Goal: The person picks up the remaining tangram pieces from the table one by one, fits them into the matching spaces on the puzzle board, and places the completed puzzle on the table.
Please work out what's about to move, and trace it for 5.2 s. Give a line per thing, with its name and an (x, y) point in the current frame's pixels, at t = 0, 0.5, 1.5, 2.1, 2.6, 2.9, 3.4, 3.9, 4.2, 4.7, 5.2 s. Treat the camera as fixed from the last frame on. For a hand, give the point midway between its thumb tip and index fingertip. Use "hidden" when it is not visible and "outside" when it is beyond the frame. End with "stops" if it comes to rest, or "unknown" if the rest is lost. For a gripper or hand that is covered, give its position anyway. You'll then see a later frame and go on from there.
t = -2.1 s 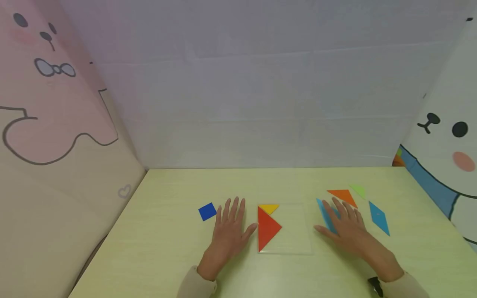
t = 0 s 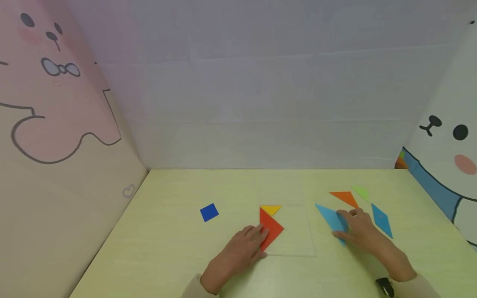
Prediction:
large light blue triangle tangram piece: (335, 220) (334, 222) (333, 221) (325, 221) (317, 223) (312, 226) (305, 231) (299, 236) (295, 240) (290, 244) (288, 245)
right hand: (336, 222) (336, 221) (333, 216) (325, 213) (317, 215) (312, 218) (304, 223) (298, 229) (294, 232) (289, 236) (285, 237)

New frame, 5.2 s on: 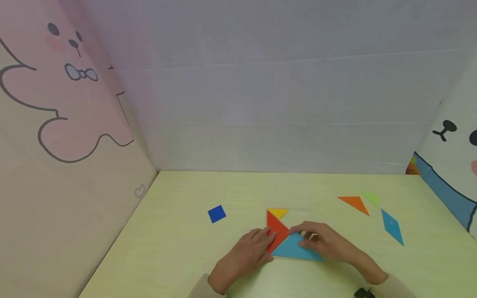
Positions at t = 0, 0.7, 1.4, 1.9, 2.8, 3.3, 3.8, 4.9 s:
right hand: (293, 239) (290, 239) (291, 239) (291, 240) (289, 244) (289, 248) (291, 247) (303, 235)

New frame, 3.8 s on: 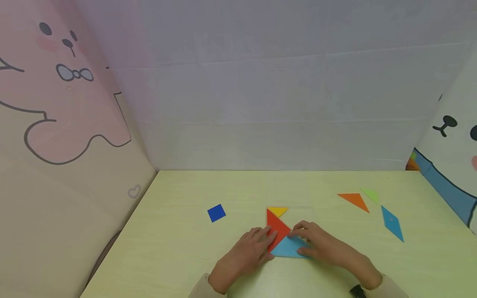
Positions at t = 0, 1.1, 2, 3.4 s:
right hand: (291, 246) (303, 233) (319, 226) (351, 217)

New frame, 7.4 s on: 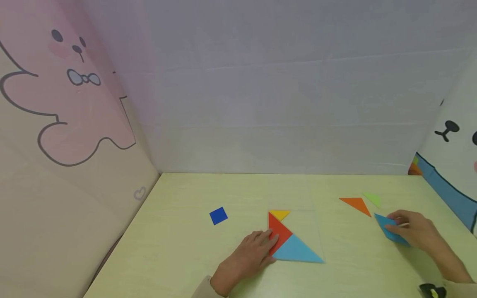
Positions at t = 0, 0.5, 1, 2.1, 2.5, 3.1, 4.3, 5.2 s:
blue parallelogram tangram piece: (392, 229) (382, 228) (371, 226) (348, 224) (339, 225) (329, 230) (314, 238) (313, 239)
right hand: (387, 223) (377, 221) (367, 217) (345, 217) (337, 219) (325, 225) (310, 232) (310, 235)

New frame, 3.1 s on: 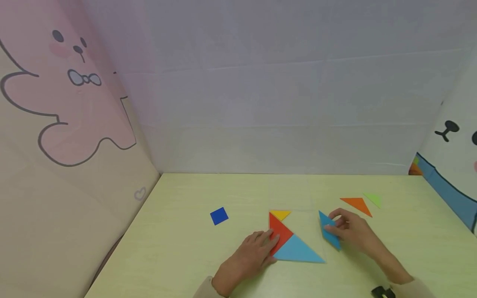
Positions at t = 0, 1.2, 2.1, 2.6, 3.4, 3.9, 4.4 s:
blue parallelogram tangram piece: (329, 230) (315, 238) stops
right hand: (326, 225) (311, 232) (311, 235) stops

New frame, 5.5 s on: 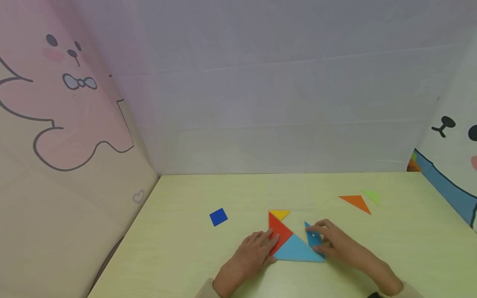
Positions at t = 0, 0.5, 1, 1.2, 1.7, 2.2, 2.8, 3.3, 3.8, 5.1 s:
right hand: (308, 241) (310, 246) (309, 252) stops

